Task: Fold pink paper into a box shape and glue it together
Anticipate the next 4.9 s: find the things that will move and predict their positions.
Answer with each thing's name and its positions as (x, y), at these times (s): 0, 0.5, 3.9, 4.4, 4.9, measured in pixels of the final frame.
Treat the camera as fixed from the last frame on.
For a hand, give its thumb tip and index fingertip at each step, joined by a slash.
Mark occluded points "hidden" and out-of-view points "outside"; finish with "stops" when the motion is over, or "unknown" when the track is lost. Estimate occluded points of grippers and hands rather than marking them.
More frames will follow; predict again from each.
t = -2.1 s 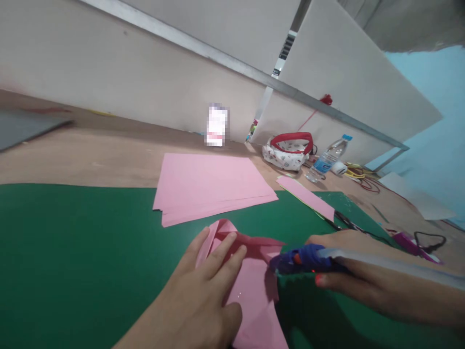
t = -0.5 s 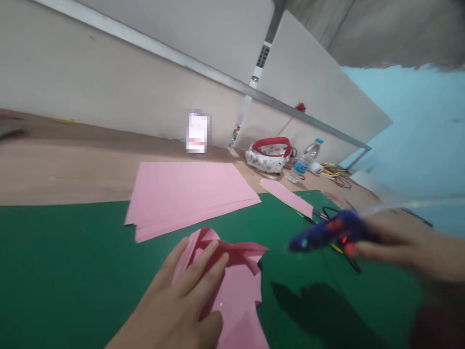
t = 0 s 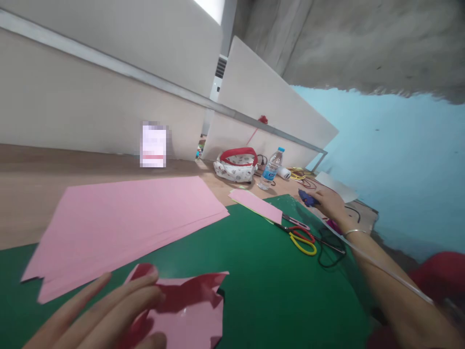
blue hot glue gun: (308, 199) (296, 206) (308, 210) stops
right hand: (309, 198)/(309, 193) (298, 204)/(299, 203) (175, 333)/(182, 336) outside/(187, 332) (184, 334)/(201, 322)

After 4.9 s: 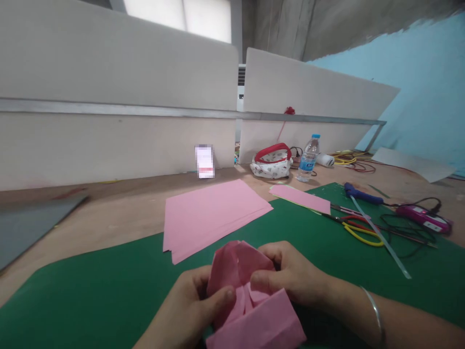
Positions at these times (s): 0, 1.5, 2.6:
right hand: (256, 286)/(266, 281) (257, 273)/(245, 268) (246, 287)/(245, 283)

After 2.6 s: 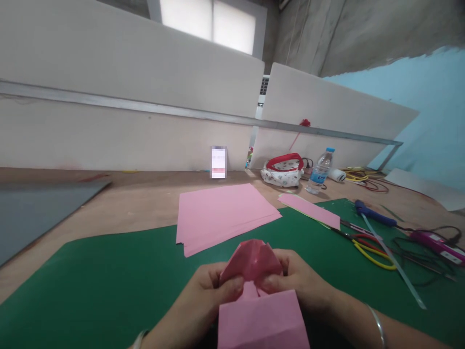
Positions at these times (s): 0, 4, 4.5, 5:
blue hot glue gun: (370, 212) hidden hidden (346, 286)
folded pink paper box: (256, 299) (256, 316) (255, 316) (253, 311)
left hand: (248, 282)/(252, 293) (266, 317)/(266, 345) (262, 326)/outside (266, 322)/outside

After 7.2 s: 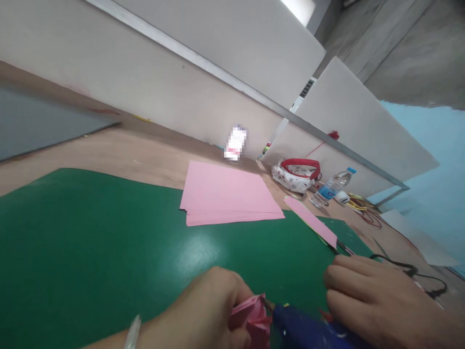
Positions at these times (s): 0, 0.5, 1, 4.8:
blue hot glue gun: (312, 331) (314, 331) (326, 326) hidden
folded pink paper box: (254, 320) (255, 320) (254, 316) (259, 311)
left hand: (249, 340)/(248, 337) (246, 344)/(249, 347) (250, 347)/outside (258, 266)/(235, 294)
right hand: (328, 304)/(350, 326) (322, 296)/(348, 320) (334, 297)/(358, 322) (328, 228)/(319, 223)

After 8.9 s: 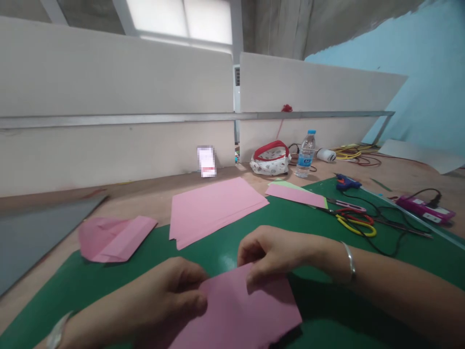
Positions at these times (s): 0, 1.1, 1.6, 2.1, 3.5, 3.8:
pink paper strip: (234, 310) hidden (209, 261) (209, 232) (221, 237) (221, 237)
right hand: (248, 292)/(246, 280) (275, 216)/(273, 216) (324, 206)/(320, 209) (249, 219)/(250, 225) (250, 235)/(259, 236) (250, 235)/(259, 236)

